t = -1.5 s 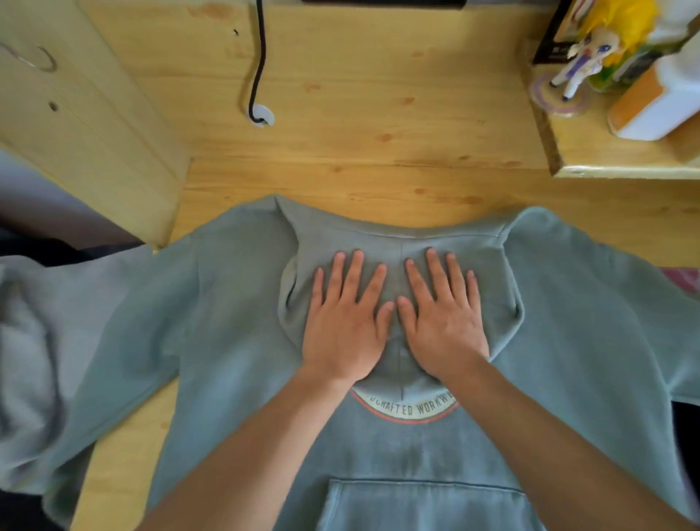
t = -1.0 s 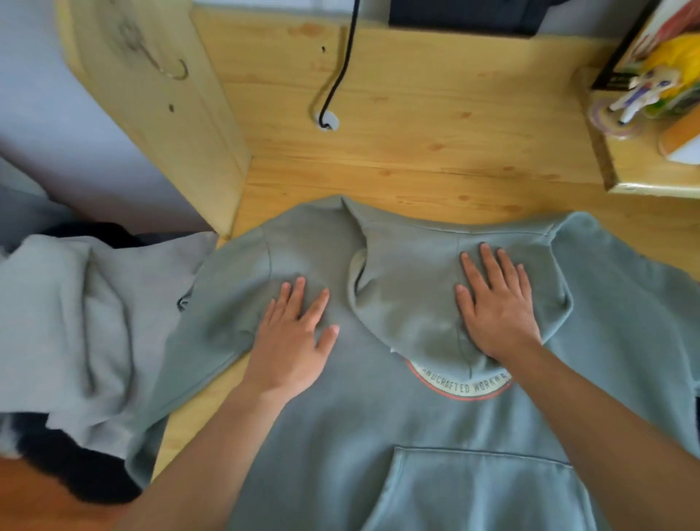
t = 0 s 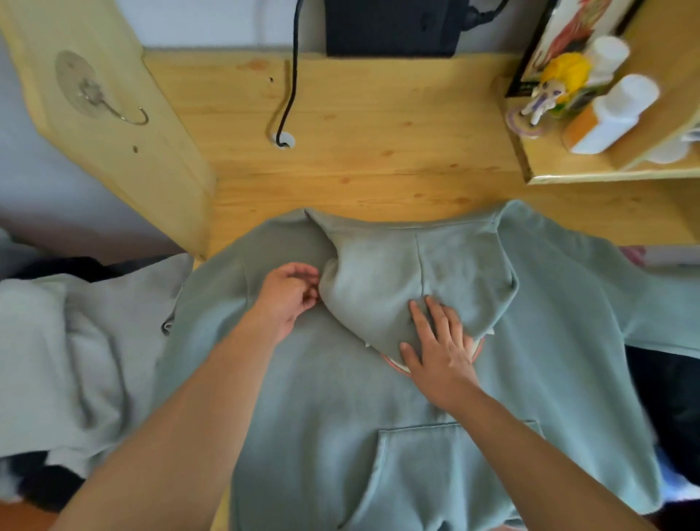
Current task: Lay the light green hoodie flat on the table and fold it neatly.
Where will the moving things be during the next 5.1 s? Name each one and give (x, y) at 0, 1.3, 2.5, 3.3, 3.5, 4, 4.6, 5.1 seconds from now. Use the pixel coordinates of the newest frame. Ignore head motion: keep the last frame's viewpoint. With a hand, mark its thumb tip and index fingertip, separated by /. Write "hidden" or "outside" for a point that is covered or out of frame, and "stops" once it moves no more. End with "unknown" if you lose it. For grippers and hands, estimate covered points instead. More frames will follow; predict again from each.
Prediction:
light green hoodie: (421, 361) (423, 363) (430, 364) (431, 363) (431, 363) (431, 363) (422, 364) (402, 430)
left hand: (306, 292)/(316, 274) (386, 300)/(371, 269) (386, 296)/(375, 263) (387, 297)/(374, 265) (389, 298)/(376, 265) (353, 293)/(341, 258) (147, 423)/(175, 419) (243, 377)/(239, 315)
right hand: (404, 343)/(416, 304) (438, 319)/(437, 300) (518, 247)/(521, 246) (442, 275)/(447, 250) (479, 264)/(493, 238) (428, 274)/(436, 244) (368, 330)/(377, 294) (438, 323)/(425, 316)

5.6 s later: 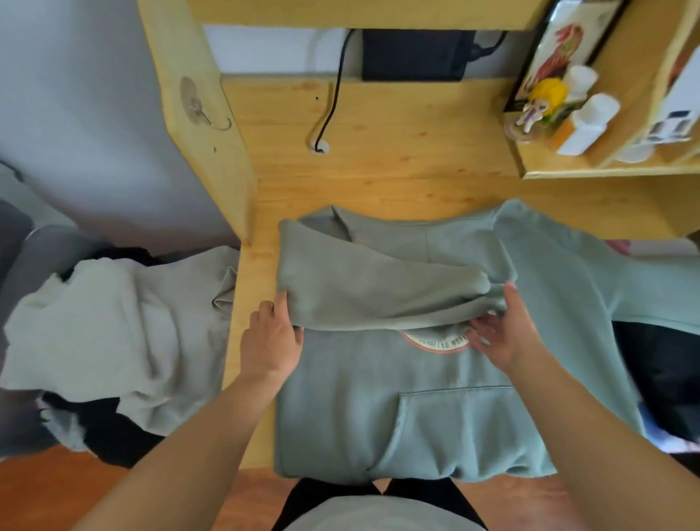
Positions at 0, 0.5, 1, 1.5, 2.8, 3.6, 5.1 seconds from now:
light green hoodie: (437, 339) (443, 341) (443, 345) (440, 344) (412, 319) (412, 315) (416, 327)
left hand: (298, 334)/(281, 299) (275, 333)/(282, 285) (273, 312)/(270, 306) (259, 336)/(272, 323) (304, 269)/(292, 241) (362, 345)/(352, 311) (405, 384)/(410, 392)
right hand: (502, 278)/(483, 296) (522, 383)/(533, 375) (531, 370)/(532, 353) (518, 405)/(503, 382) (400, 348)/(411, 309) (639, 366)/(628, 357) (545, 362)/(539, 335)

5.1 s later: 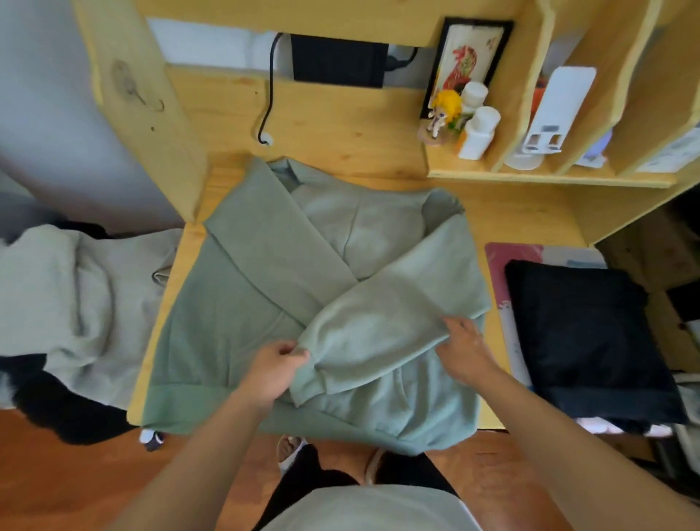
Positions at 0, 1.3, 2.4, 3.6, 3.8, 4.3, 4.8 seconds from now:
left hand: (308, 352)/(312, 360) (295, 331)/(295, 326) (363, 343)/(345, 342) (333, 359)/(338, 367) (292, 323)/(291, 315) (315, 341)/(311, 347) (259, 299)/(260, 299)
right hand: (445, 344)/(446, 322) (381, 353)/(380, 349) (368, 337)/(369, 343) (384, 352)/(377, 355) (378, 337)/(379, 342) (396, 342)/(391, 340) (378, 341)/(379, 347)

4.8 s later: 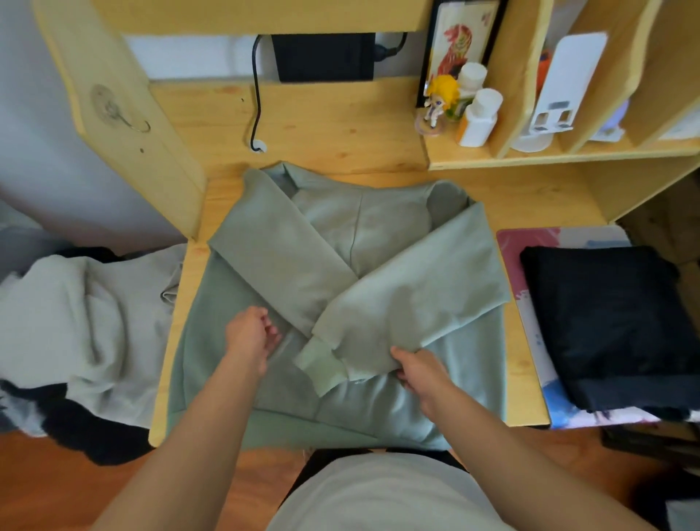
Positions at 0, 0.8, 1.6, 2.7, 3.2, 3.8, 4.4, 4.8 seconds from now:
light green hoodie: (352, 307) (338, 313) (334, 313) (343, 316) (385, 337) (333, 310) (334, 305) (343, 305)
left hand: (267, 312)/(267, 313) (287, 323)/(295, 312) (283, 332)/(298, 348) (331, 392)/(308, 359) (323, 366)/(312, 329) (273, 384)/(260, 353) (227, 425)/(216, 413) (213, 417)/(218, 423)
right hand: (391, 346)/(393, 351) (471, 343)/(443, 333) (319, 398)/(317, 407) (486, 364)/(492, 322) (461, 478)/(456, 468) (419, 381)/(432, 346) (447, 430)/(457, 412) (425, 407)/(432, 410)

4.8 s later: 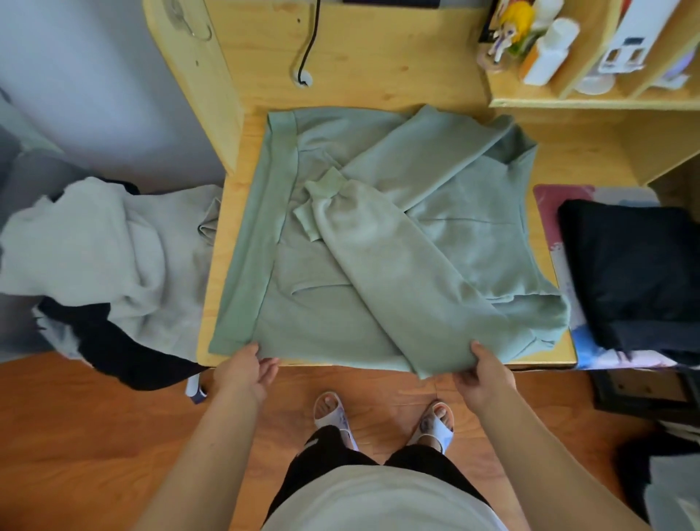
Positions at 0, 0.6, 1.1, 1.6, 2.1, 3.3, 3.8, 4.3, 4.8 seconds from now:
light green hoodie: (388, 243) (387, 294) (415, 397) (436, 383) (405, 257) (404, 276) (399, 274) (404, 276) (402, 262)
left hand: (259, 341)/(262, 348) (222, 398)/(224, 381) outside/(226, 503) (199, 462)/(218, 450) (265, 175)/(276, 171) (305, 217)/(307, 192) (302, 200)/(292, 209) (414, 259)/(406, 234) (402, 257)/(390, 230)
right hand: (465, 340)/(469, 345) (481, 399)/(482, 392) (537, 509)/(538, 492) (577, 429)/(568, 417) (529, 178)/(514, 188) (451, 209)/(452, 208) (456, 197)/(459, 201) (455, 206)/(453, 200) (495, 222)/(506, 209)

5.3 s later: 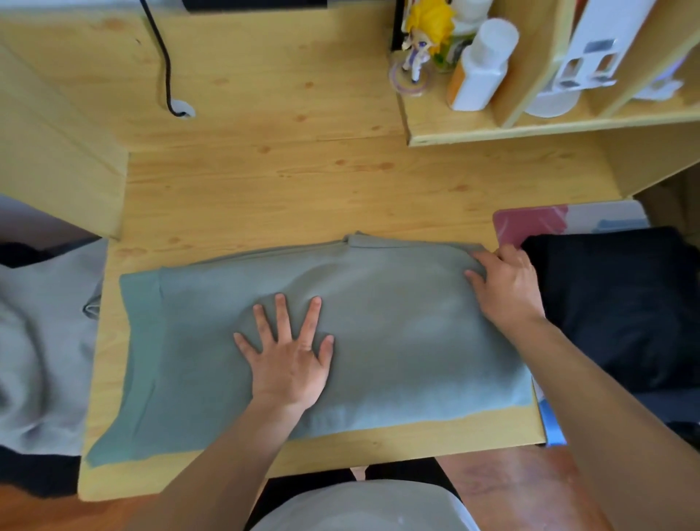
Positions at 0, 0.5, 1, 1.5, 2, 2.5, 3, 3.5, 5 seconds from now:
light green hoodie: (334, 342) (331, 329) (331, 329) (331, 329) (331, 329) (331, 329) (288, 344) (353, 320) (290, 317)
left hand: (328, 333)/(312, 296) (341, 310)/(329, 272) (286, 360)/(269, 323) (217, 296)/(204, 263) (231, 325)/(212, 289) (168, 356)/(137, 330) (94, 361)/(125, 329) (413, 386)/(398, 305) (286, 413)/(270, 365)
right hand: (471, 270)/(478, 253) (384, 271)/(388, 240) (357, 271)/(361, 239) (303, 275)/(321, 240) (283, 298)/(295, 264) (291, 337)/(297, 305) (241, 353)/(250, 319) (443, 316)/(418, 316) (328, 332)/(336, 289)

